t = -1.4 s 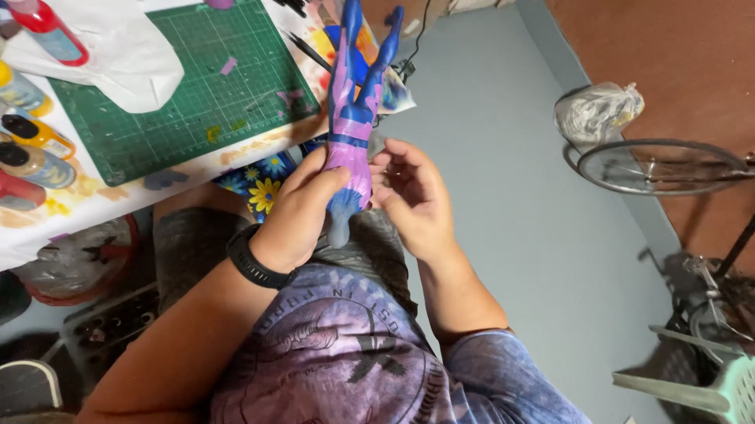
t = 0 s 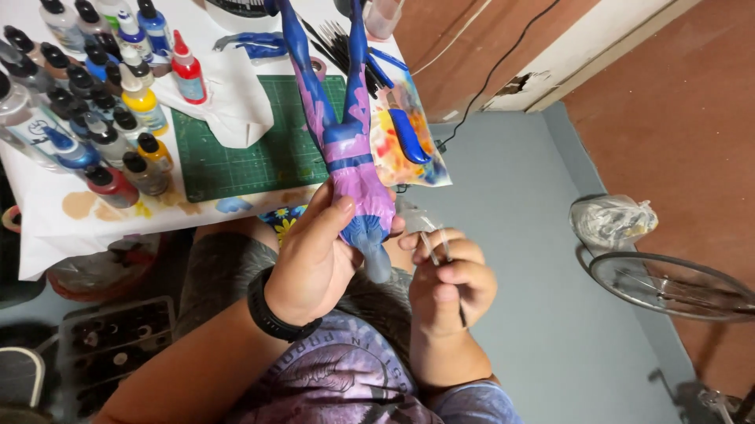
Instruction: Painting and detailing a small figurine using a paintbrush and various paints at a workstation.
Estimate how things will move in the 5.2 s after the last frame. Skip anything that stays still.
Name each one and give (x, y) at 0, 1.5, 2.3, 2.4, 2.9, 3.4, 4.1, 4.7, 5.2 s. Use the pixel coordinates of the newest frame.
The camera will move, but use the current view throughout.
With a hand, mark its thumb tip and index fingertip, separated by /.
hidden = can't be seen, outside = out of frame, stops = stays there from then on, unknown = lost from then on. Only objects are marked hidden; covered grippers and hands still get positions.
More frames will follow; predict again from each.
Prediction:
blue figurine with pink masking tape: (347, 150) (355, 158) (356, 159) (355, 160) (358, 160) stops
black tweezers with metal tips: (447, 273) (424, 276) (424, 276) (425, 275) (424, 278) (419, 281) (419, 283) (419, 283) (413, 281)
left hand: (350, 199)/(375, 179) (361, 206)/(377, 180) (361, 208)/(377, 180) (362, 207)/(378, 184) (361, 208)/(380, 192) stops
right hand: (446, 291)/(442, 275) (410, 270)/(417, 259) (410, 268)/(414, 257) (410, 265)/(415, 256) (408, 270)/(414, 260) (406, 274)/(412, 263) (407, 274)/(412, 264) (407, 276)/(412, 265) (401, 273)/(411, 263)

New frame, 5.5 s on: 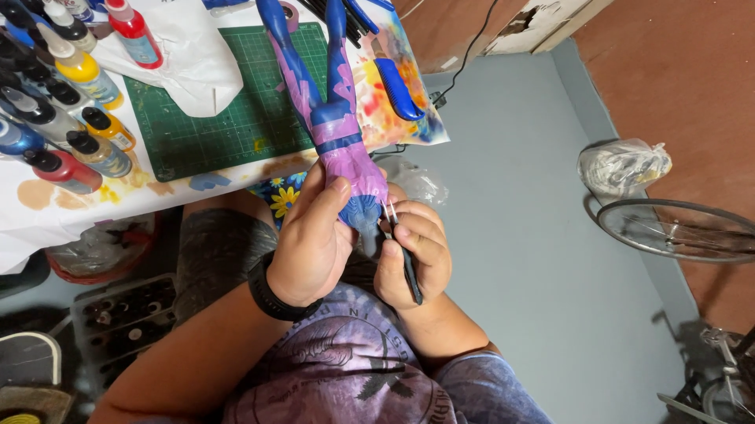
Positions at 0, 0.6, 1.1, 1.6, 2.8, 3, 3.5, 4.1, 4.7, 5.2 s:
blue figurine with pink masking tape: (336, 130) (326, 137) (341, 149) (335, 146) (339, 150) (337, 150) (340, 154) (342, 149) stops
black tweezers with metal tips: (405, 253) (414, 220) (410, 221) (415, 224) (409, 230) (409, 229) (405, 230) (411, 224) stops
left hand: (343, 182)/(362, 158) (359, 191)/(318, 131) (370, 204)/(327, 144) (364, 198)/(327, 138) (365, 202)/(330, 143) (367, 201)/(332, 143) (366, 201)/(331, 143) (365, 200)/(337, 146) (347, 190)/(338, 155) (358, 192)/(335, 148)
right hand: (393, 243)/(403, 236) (385, 208)/(386, 202) (390, 207)/(390, 207) (389, 211)/(386, 209) (389, 209)/(388, 205) (389, 210)/(387, 205) (384, 208)/(384, 208) stops

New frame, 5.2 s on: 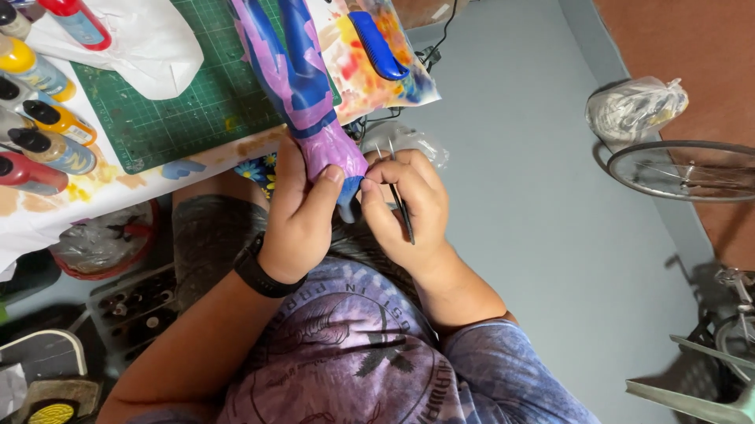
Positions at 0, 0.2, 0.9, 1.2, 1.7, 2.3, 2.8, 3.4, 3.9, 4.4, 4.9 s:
blue figurine with pink masking tape: (311, 114) (314, 111) (318, 112) (322, 111) (331, 114) (334, 115) (335, 113) (336, 113) (336, 113) (323, 115) (325, 117)
black tweezers with metal tips: (399, 197) (401, 194) (398, 196) (405, 196) (407, 188) (411, 187) (413, 186) (414, 185) (412, 188) (400, 199) (396, 199)
left hand: (337, 164)/(308, 117) (332, 165)/(310, 122) (333, 164)/(322, 122) (332, 158)/(337, 129) (333, 159)/(347, 141) (335, 162)/(345, 136) (333, 159)/(344, 136) (336, 159)/(347, 145) (334, 160)/(350, 145) (342, 168)/(320, 121) (344, 167)/(321, 118)
right hand: (368, 179)/(369, 183) (370, 179)/(370, 183) (369, 176)/(371, 184) (370, 178)/(374, 182) (371, 180)/(380, 178) (375, 184)/(383, 177) (378, 183)/(384, 178) (377, 182)/(383, 175) (376, 184)/(379, 176) (377, 181)/(377, 181) (377, 181)/(376, 184)

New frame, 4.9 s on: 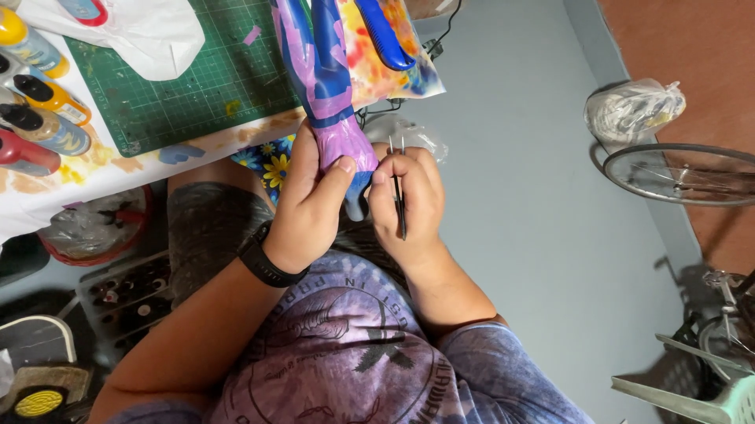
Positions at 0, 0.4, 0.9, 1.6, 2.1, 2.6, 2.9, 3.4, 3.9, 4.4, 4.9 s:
blue figurine with pink masking tape: (329, 105) (330, 105) (339, 106) (348, 109) (349, 108) (348, 109) (340, 107) (336, 105) (334, 106) (340, 116) (344, 113)
left hand: (348, 157)/(325, 106) (348, 157)/(327, 108) (346, 155)/(348, 118) (343, 155)/(354, 136) (341, 154)/(352, 139) (343, 154)/(354, 135) (350, 148)/(354, 119) (350, 149)/(347, 113) (339, 148)/(333, 104) (357, 163)/(327, 108) (354, 163)/(336, 109)

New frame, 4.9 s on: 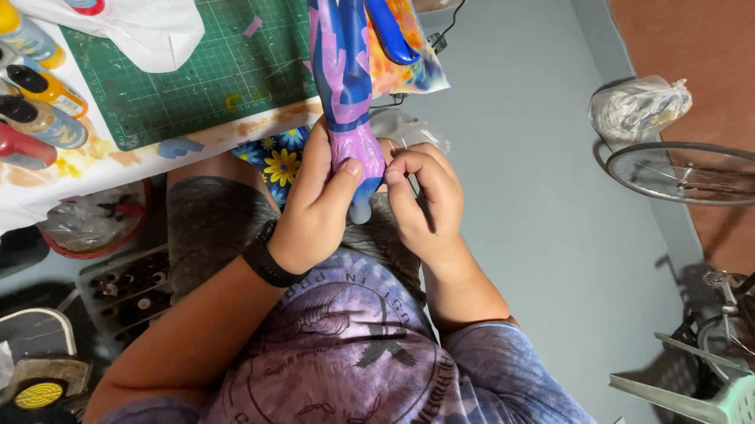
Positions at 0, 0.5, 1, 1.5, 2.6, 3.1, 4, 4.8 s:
blue figurine with pink masking tape: (346, 110) (349, 108) (360, 114) (359, 114) (374, 128) (363, 117) (350, 115) (344, 113)
black tweezers with metal tips: (415, 190) (422, 184) (433, 192) (423, 196) (423, 196) (443, 201) (407, 199) (412, 198)
left hand: (356, 160)/(337, 105) (345, 151)/(358, 116) (349, 155)/(369, 142) (341, 152)/(365, 149) (349, 165)/(370, 141) (346, 156)/(360, 119) (353, 160)/(342, 108) (348, 158)/(336, 105)
right hand: (392, 169)/(389, 176) (392, 170)/(388, 177) (403, 179)/(395, 177) (387, 181)/(384, 188) (399, 175)/(396, 173) (444, 201)/(410, 177) (390, 182)/(389, 186) (386, 181)/(388, 175)

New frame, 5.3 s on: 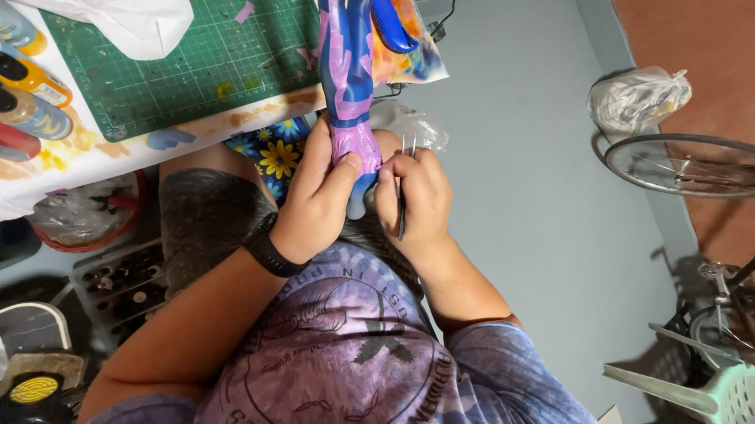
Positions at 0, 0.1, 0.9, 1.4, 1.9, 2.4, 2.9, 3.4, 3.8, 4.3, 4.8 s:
black tweezers with metal tips: (403, 190) (408, 191) (425, 197) (431, 199) (432, 200) (433, 201) (426, 191) (420, 195) stops
left hand: (354, 152)/(340, 99) (351, 151)/(346, 102) (347, 154)/(358, 108) (347, 156)/(354, 117) (349, 156)/(357, 121) (347, 153)/(364, 130) (349, 151)/(365, 126) (351, 149)/(355, 115) (352, 149)/(360, 117) (348, 151)/(369, 141) (348, 155)/(369, 146)
right hand: (387, 169)/(385, 169) (393, 172)/(389, 173) (403, 178)/(391, 178) (407, 179)/(391, 178) (408, 183)/(392, 179) (406, 184)/(392, 180) (390, 173)/(389, 175) (386, 180)/(391, 180) (393, 178)/(392, 181) stops

